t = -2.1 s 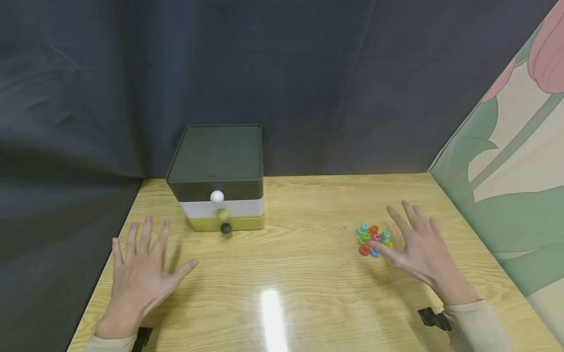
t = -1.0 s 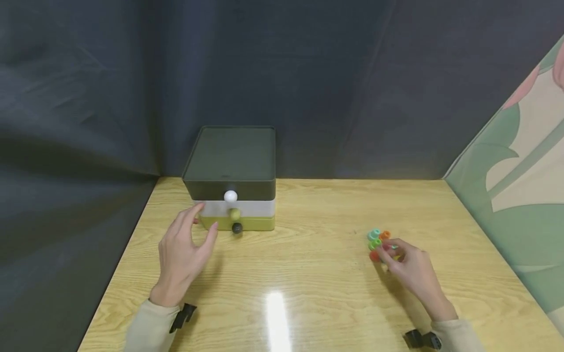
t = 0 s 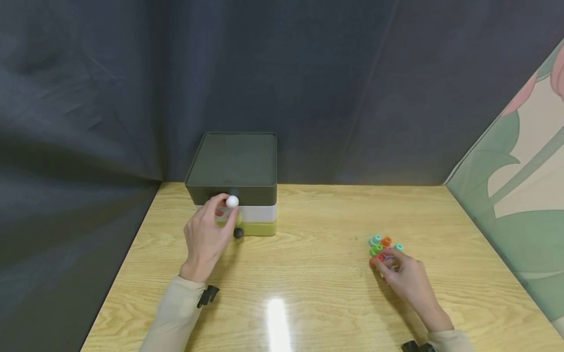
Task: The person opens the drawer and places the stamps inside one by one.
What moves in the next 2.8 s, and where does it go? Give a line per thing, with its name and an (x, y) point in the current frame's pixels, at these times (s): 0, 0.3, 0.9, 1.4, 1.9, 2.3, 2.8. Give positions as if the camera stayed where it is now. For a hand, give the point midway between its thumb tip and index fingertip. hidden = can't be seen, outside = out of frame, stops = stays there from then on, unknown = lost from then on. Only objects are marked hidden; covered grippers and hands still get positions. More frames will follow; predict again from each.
dark green drawer with white knob: (233, 195) (232, 195) (231, 202) (229, 209) (229, 215) (228, 221) (226, 226)
red stamp: (378, 260) (377, 259) (374, 261) (373, 257) (369, 246) (358, 235) (336, 215)
left hand: (240, 204) (240, 204) (238, 211) (235, 219) (234, 228) (233, 233) (230, 239)
right hand: (381, 259) (380, 259) (380, 258) (381, 256) (378, 247) (368, 234) (348, 214)

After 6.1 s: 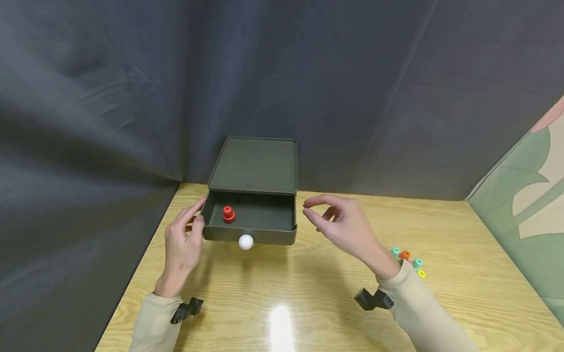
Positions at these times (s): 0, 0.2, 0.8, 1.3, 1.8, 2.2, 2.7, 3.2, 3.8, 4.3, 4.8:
blue stamp: hidden hidden hidden (407, 276) (407, 276) (406, 276) (404, 276) (405, 277) (404, 276) (405, 271) (404, 265)
right hand: (310, 211) (326, 215) (371, 234) (410, 256) (413, 273) (411, 275) (411, 278) (411, 276) (410, 273) (412, 270) (410, 265)

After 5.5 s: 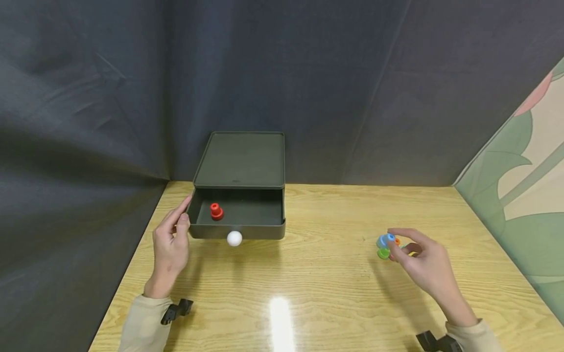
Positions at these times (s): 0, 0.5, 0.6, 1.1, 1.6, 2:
blue stamp: (385, 241) (378, 232) (376, 231) (361, 221) (342, 209) (317, 201)
right hand: (394, 237) (387, 230) (385, 229) (371, 218) (350, 206) (325, 199)

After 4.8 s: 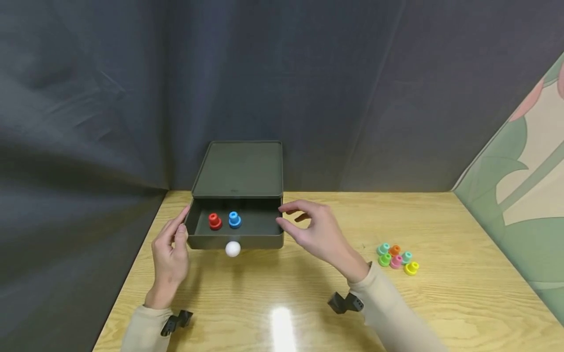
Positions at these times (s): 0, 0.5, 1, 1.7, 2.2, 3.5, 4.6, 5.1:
lime green stamp: (385, 259) (385, 259) (385, 259) (385, 259) (385, 259) (381, 260) (378, 246) (363, 235)
right hand: (284, 217) (315, 227) (350, 239) (399, 255) (400, 263) (390, 259) (389, 243) (375, 232)

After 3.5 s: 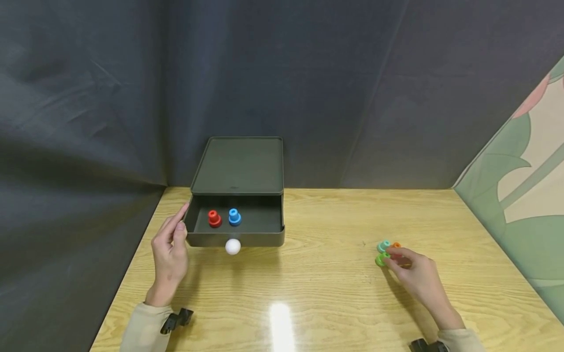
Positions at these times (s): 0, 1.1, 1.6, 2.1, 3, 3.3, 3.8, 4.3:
lime green stamp: (382, 259) (381, 246) (367, 234) (354, 226) (324, 216) (311, 215) (291, 211) (269, 209)
right hand: (390, 256) (390, 241) (376, 231) (364, 221) (332, 210) (320, 210) (299, 206) (279, 205)

